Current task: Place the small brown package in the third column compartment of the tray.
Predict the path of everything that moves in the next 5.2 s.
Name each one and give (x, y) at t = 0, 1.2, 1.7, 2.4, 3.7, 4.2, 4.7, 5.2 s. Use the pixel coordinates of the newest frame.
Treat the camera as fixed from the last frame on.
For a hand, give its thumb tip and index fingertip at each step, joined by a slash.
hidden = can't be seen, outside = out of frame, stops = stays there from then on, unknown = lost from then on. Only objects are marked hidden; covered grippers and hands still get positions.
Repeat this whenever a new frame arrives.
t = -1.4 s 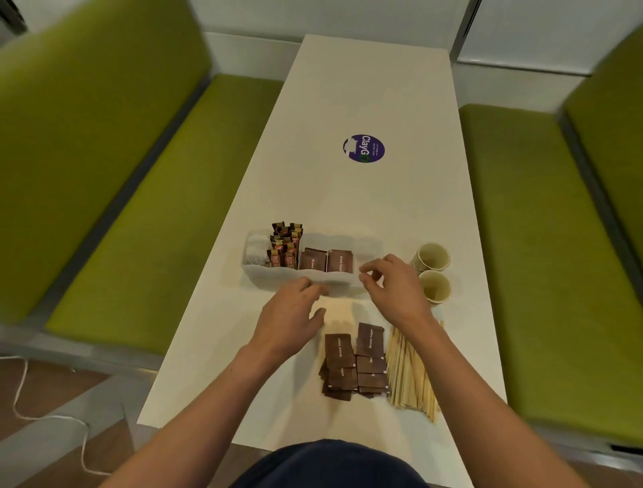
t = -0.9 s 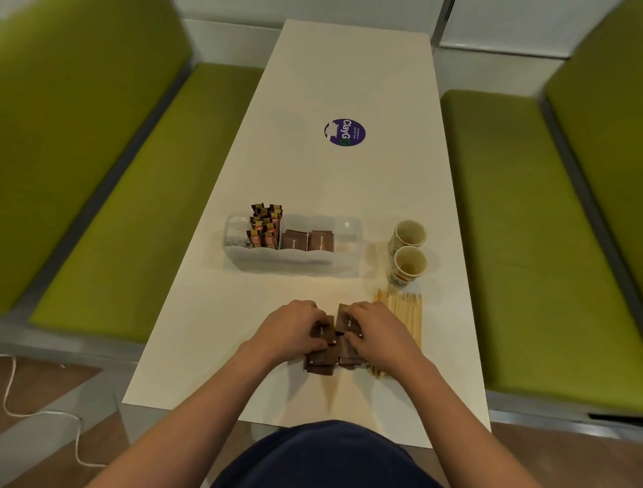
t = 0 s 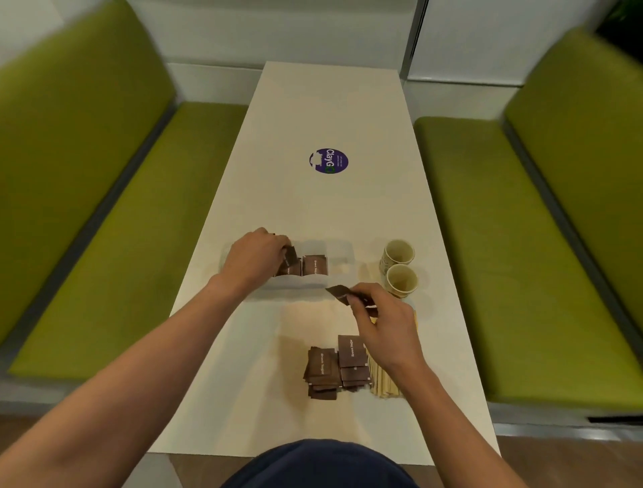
small brown packet: (344, 294) (314, 265) (314, 265) (314, 265) hidden hidden hidden hidden
small brown packet: (323, 363) (323, 363) (321, 365) (301, 297) (289, 264) stops
small brown packet: (352, 350) (352, 350) (349, 352) (344, 327) (319, 251) (314, 265) stops
left hand: (279, 244)/(288, 245) (276, 307)/(280, 296) (332, 376)/(328, 352) (298, 297)/(300, 287) (278, 257)/(278, 258) (283, 297)/(285, 290) (335, 367)/(331, 356) (328, 374)/(330, 362)
right hand: (353, 298)/(349, 291) (324, 262)/(322, 256) (347, 360)/(341, 331) (344, 327)/(340, 319) (328, 241)/(325, 244) (325, 260)/(324, 254) (349, 348)/(348, 336) (356, 376)/(348, 354)

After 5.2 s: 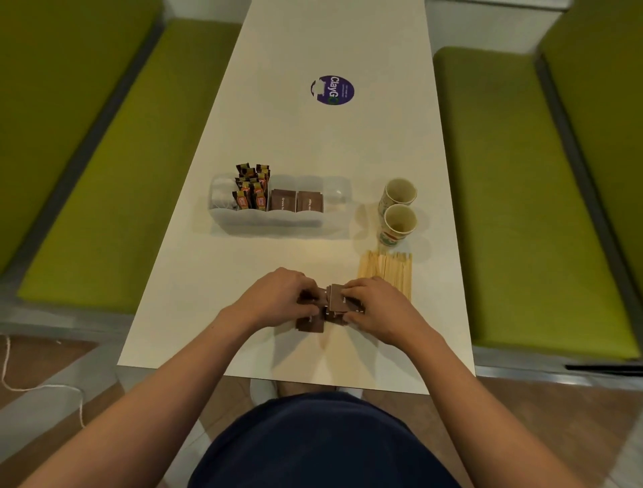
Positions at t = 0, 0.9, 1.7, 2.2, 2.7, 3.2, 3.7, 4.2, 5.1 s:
small brown packet: (312, 300) (277, 188) (283, 197) (282, 199) (282, 199) (282, 199) hidden hidden hidden
small brown packet: (339, 299) (331, 278) (311, 178) (310, 201) (310, 201) (310, 201) (310, 201) (310, 201) hidden
small brown packet: hidden (310, 317) (310, 317) (310, 317) (309, 298) (305, 292) (285, 197) stops
small brown packet: hidden hidden (337, 293) (337, 293) (332, 293) (328, 290) (335, 249) (336, 203) (309, 201)
left hand: (317, 307)/(320, 297) (278, 173)/(279, 175) (274, 181)/(273, 175) (270, 221)/(270, 213) (316, 296)/(317, 288) (314, 302)/(314, 296) (276, 198)/(281, 186) (280, 185)/(278, 184) (263, 222)/(267, 214)
right hand: (345, 311)/(340, 291) (335, 271)/(331, 273) (323, 168)/(321, 173) (316, 187)/(318, 179) (329, 286)/(327, 270) (336, 297)/(332, 296) (346, 255)/(341, 245) (347, 203)/(341, 199) (315, 188)/(315, 187)

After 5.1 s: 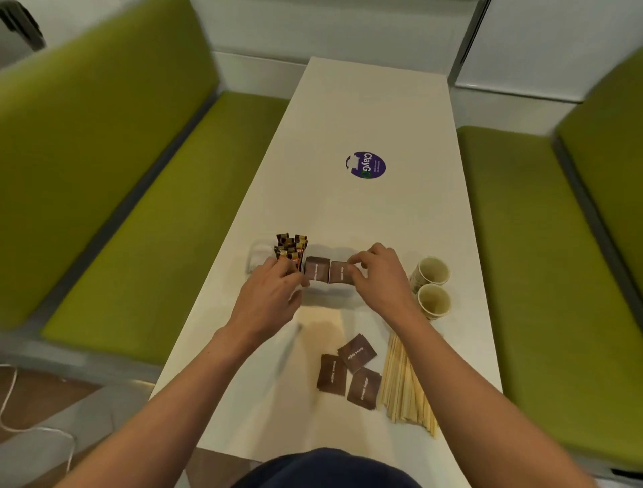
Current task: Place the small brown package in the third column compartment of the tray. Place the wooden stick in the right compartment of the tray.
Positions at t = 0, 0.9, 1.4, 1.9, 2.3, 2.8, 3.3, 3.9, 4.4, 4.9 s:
small brown packet: (333, 374) (325, 361) (320, 256) (318, 266) (317, 268) (317, 268) (317, 268) (317, 268) hidden hidden
small brown packet: (357, 353) (360, 349) (357, 312) (359, 251) (342, 271) stops
small brown packet: (365, 388) (365, 388) (365, 388) (365, 388) (365, 388) (365, 388) (363, 385) (359, 305) (318, 266) (316, 266)
left hand: (297, 292)/(303, 285) (321, 361)/(321, 349) (313, 247)/(316, 243) (308, 255)/(317, 245) (304, 257)/(306, 254) (310, 320)/(315, 309) (325, 360)/(324, 338) (313, 314)/(312, 301) (303, 286)/(307, 278) (302, 287)/(306, 276)
right hand: (350, 262)/(349, 260) (361, 349)/(356, 337) (367, 315)/(361, 306) (370, 241)/(363, 241) (344, 257)/(346, 256) (367, 317)/(366, 312) (359, 392)/(368, 356) (368, 313)/(360, 302) (328, 255)/(323, 256) (331, 254)/(334, 246)

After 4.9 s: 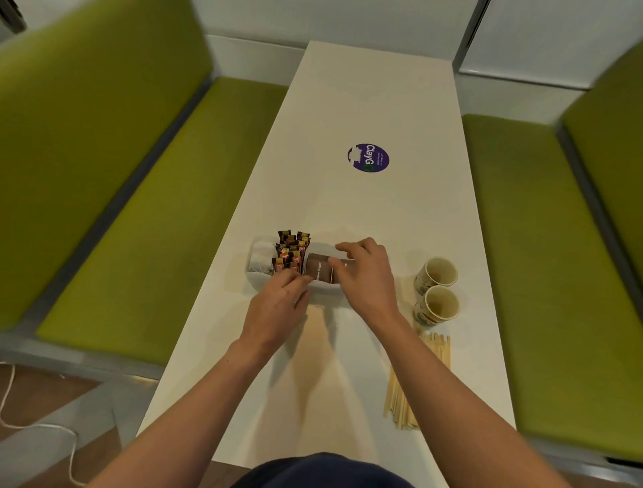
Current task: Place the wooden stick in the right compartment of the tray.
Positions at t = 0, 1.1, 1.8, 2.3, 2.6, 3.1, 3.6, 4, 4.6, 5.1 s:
small bunch of wooden sticks: hidden (385, 376) (374, 339) (377, 243) (367, 256) stops
small bunch of wooden sticks: hidden (419, 380) (431, 383) (433, 308) (407, 250) (387, 258) stops
left hand: (305, 291)/(308, 279) (390, 356)/(385, 358) (383, 327)/(379, 324) (382, 230)/(379, 230) (371, 246)/(366, 247) (367, 249)/(361, 245) (363, 255)/(359, 236) (391, 343)/(385, 346) (393, 360)/(393, 367) (386, 354)/(384, 360)
right hand: (335, 257)/(338, 247) (423, 363)/(416, 362) (428, 354)/(425, 357) (441, 292)/(438, 290) (414, 234)/(414, 233) (392, 246)/(386, 250) (402, 255)/(403, 248) (423, 356)/(423, 354) (415, 360)/(417, 369) (414, 352)/(414, 362)

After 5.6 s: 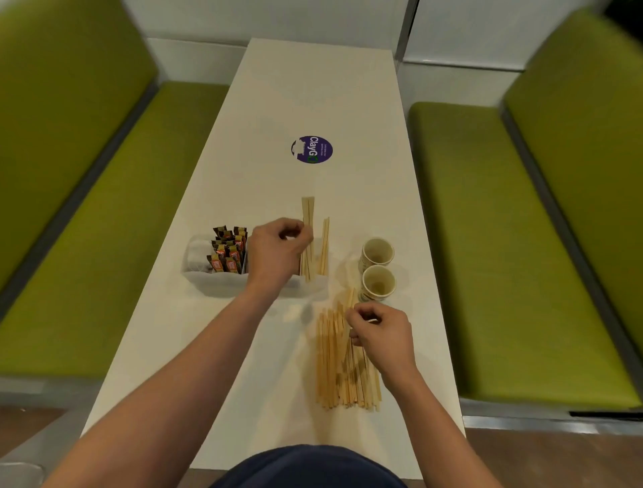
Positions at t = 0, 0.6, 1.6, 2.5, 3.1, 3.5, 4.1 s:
small bunch of wooden sticks: (351, 330) (340, 232) (323, 246) (323, 246) hidden hidden hidden
small bunch of wooden sticks: hidden hidden hidden (333, 361) (306, 235) (308, 241) (307, 246)
wooden stick: hidden hidden hidden (357, 361) (354, 323) (347, 239) (325, 245)
left hand: (309, 229)/(308, 232) (315, 238)/(312, 238) (298, 270)/(298, 267) (335, 349)/(333, 357) (303, 238)/(305, 241) (307, 242)/(309, 245) (297, 235)/(289, 219)
right hand: (351, 312)/(347, 316) (347, 220)/(345, 222) (334, 253)/(330, 263) (357, 344)/(358, 354) (357, 309)/(352, 310) (352, 235)/(347, 236) (328, 239)/(325, 253)

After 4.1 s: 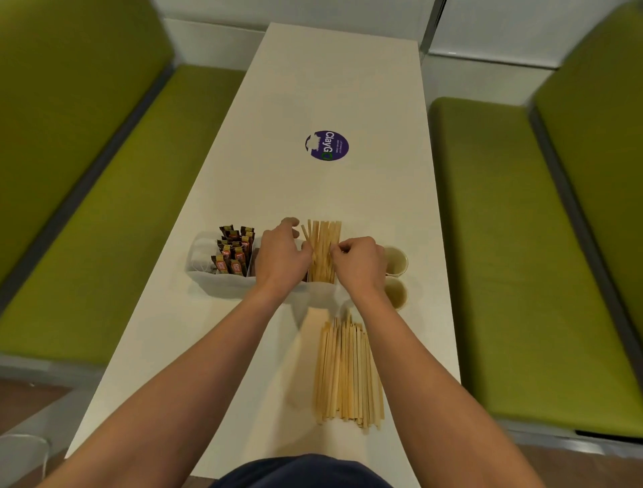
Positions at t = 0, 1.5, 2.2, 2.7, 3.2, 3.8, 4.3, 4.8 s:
wooden stick: hidden (338, 371) (314, 237) (320, 250) (315, 249) hidden hidden hidden
small bunch of wooden sticks: hidden (364, 375) (355, 334) (361, 244) (335, 248) (331, 255) hidden hidden
left hand: (306, 240)/(298, 221) (342, 361)/(338, 367) (313, 233)/(314, 235) (318, 247)/(318, 251) (310, 254)/(310, 257) (313, 298)/(312, 294) (346, 364)/(336, 369) (333, 355)/(328, 363)
right hand: (338, 246)/(334, 260) (364, 357)/(369, 369) (355, 325)/(355, 333) (367, 230)/(364, 234) (340, 241)/(337, 252) (353, 313)/(354, 320) (352, 353)/(358, 357) (355, 347)/(355, 354)

